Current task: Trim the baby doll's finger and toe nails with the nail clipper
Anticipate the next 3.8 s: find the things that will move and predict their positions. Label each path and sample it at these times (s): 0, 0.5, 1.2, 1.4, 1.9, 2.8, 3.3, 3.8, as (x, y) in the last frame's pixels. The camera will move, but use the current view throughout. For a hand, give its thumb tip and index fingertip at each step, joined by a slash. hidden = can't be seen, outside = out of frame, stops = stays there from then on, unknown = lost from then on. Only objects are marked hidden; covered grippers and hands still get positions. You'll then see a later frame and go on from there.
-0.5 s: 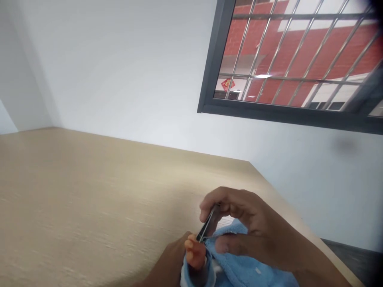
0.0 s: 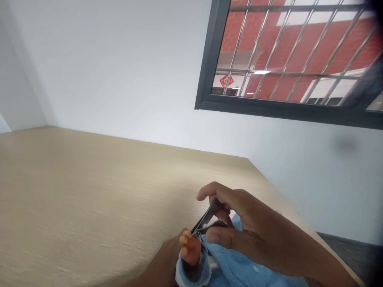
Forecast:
metal nail clipper: (207, 220) (204, 222) (206, 237) (206, 241) (205, 254) (198, 261) (199, 264) (196, 271)
baby doll in blue and white outfit: (222, 268) (222, 271) (222, 276) (222, 278) (225, 256) hidden hidden (224, 274)
right hand: (202, 230)/(198, 204) (206, 238)/(203, 213) (197, 256)/(204, 244) (193, 264)/(195, 251) (189, 279)/(194, 259) (191, 276)/(192, 261) (188, 273)/(192, 264) (188, 285)/(192, 280)

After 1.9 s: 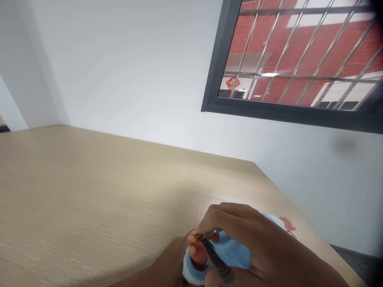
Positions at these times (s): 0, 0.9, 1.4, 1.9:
metal nail clipper: (214, 255) (206, 261) (208, 264) (205, 270)
baby doll in blue and white outfit: (232, 259) hidden hidden (231, 277)
right hand: (198, 277)/(203, 259) (198, 276)/(201, 261) (196, 273)/(201, 264) (198, 283)/(202, 279)

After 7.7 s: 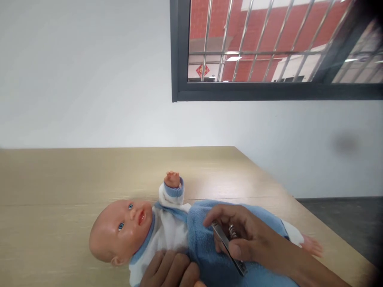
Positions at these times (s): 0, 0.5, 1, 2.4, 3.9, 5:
metal nail clipper: (229, 247) (220, 263) (220, 263) (222, 272) stops
right hand: (226, 251)/(204, 227) (223, 270)/(213, 252) (239, 273)/(217, 265) outside/(231, 276) outside/(224, 273) (226, 276)/(228, 267)

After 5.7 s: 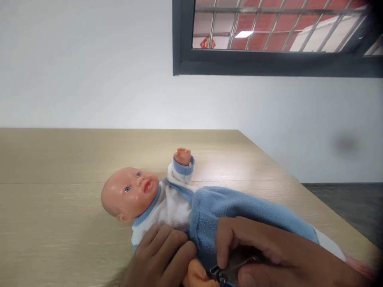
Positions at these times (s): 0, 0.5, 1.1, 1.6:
metal nail clipper: (232, 269) (237, 269) (245, 260) (243, 258)
right hand: (237, 284)/(229, 270) outside/(235, 262) (239, 282)/(237, 259) outside/(242, 252)

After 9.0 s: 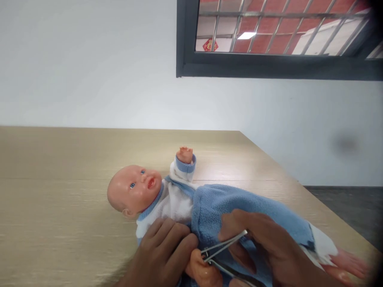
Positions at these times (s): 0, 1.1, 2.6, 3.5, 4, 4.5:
left hand: (192, 253)/(195, 244) (192, 252)/(195, 244) (192, 250)/(194, 244) (192, 251)/(195, 244) (192, 255)/(196, 245) (207, 276)/(195, 242)
right hand: (222, 286)/(224, 251) (222, 274)/(235, 257) (213, 275)/(230, 251) (226, 254)/(241, 254) (217, 267)/(245, 256) (216, 264)/(254, 271)

